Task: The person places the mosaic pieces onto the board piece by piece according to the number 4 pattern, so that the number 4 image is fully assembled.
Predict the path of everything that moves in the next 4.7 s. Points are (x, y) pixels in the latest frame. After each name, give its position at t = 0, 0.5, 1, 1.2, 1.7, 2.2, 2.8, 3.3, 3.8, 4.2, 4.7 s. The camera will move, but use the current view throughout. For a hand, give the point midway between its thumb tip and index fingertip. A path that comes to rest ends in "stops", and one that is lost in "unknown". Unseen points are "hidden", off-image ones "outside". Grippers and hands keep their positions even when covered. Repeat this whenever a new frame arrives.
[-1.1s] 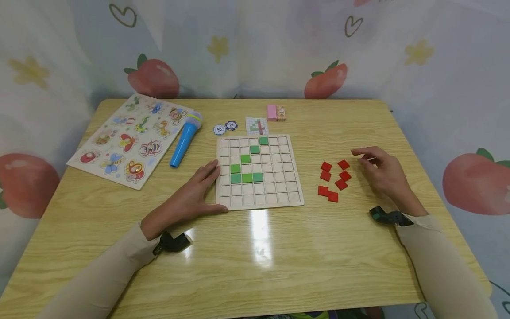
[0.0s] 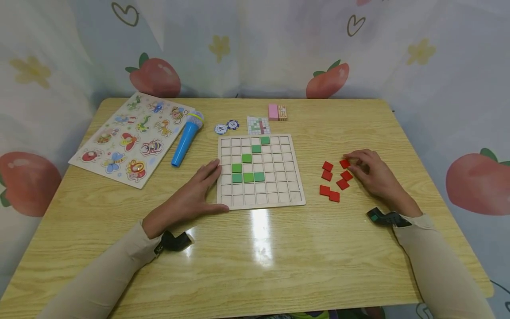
red square mosaic tile: (345, 163) (346, 163) (343, 164) (338, 164) (306, 158) (270, 151) (265, 149) stops
right hand: (350, 163) (351, 164) (348, 167) (343, 167) (311, 160) (275, 153) (269, 152) (277, 151) (330, 184) (327, 194) (324, 194)

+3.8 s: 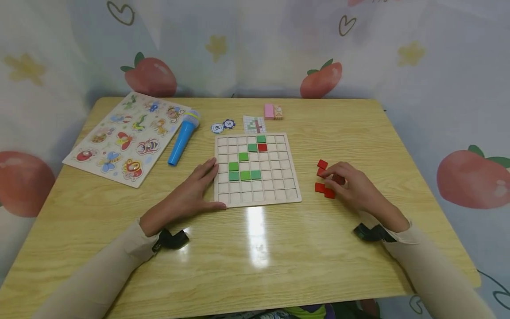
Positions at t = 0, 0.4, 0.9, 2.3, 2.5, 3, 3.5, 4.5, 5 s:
red square mosaic tile: (320, 188) (319, 187) (317, 187) (287, 161) (277, 157) (267, 155) stops
right hand: (325, 180) (323, 190) (320, 190) (289, 164) (280, 160) (270, 158) (267, 159) (314, 172) (328, 200)

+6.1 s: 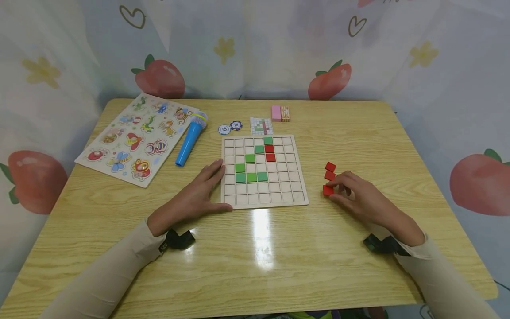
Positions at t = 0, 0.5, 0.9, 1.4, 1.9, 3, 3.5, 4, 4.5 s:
red square mosaic tile: (328, 190) (299, 174) (281, 167) (272, 166) stops
red square mosaic tile: (329, 175) hidden hidden hidden hidden (329, 175) (330, 175) (326, 174) (302, 173)
right hand: (332, 194) (302, 177) (285, 170) (277, 172) (284, 169) (333, 178) (335, 180) (332, 177) (305, 176)

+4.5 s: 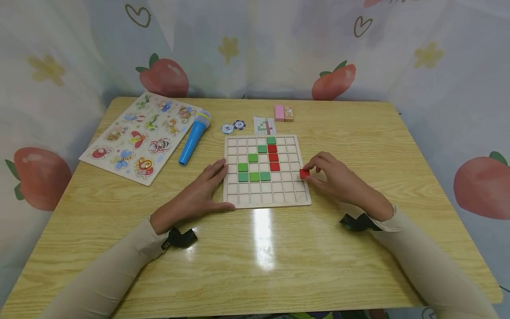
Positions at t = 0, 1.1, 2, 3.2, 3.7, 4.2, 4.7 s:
red square mosaic tile: (304, 174) (277, 176) stops
red square mosaic tile: (332, 167) (332, 167) hidden (332, 167) (307, 173) (284, 182) (277, 187)
right hand: (308, 176) (281, 182) (306, 165) (336, 169) (310, 176) (288, 190) (280, 193)

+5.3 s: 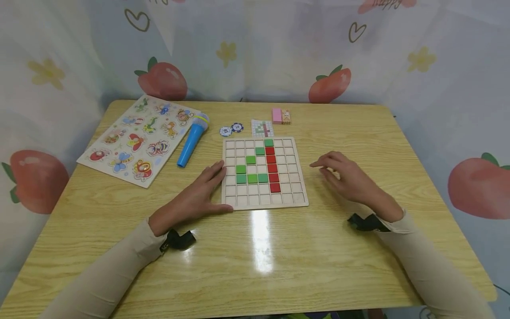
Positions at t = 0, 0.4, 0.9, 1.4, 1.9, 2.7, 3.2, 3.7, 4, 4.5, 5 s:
red square mosaic tile: (349, 178) (349, 178) (347, 178) (344, 177) (303, 191) (278, 199) stops
right hand: (319, 171) (351, 175) (350, 180) (346, 180) (306, 194) (282, 207) (283, 207) (300, 196) (338, 182) (346, 188) (344, 190)

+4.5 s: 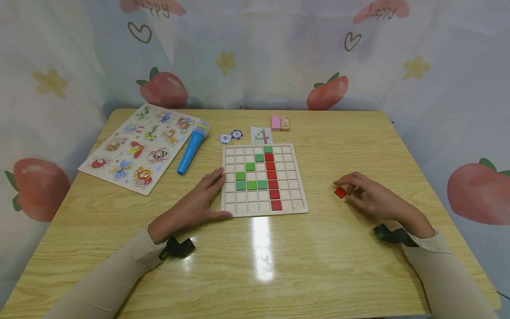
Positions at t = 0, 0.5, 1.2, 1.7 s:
red square mosaic tile: (340, 192) (339, 193) (322, 186) (290, 183)
right hand: (344, 193) (343, 195) (326, 189) (293, 186)

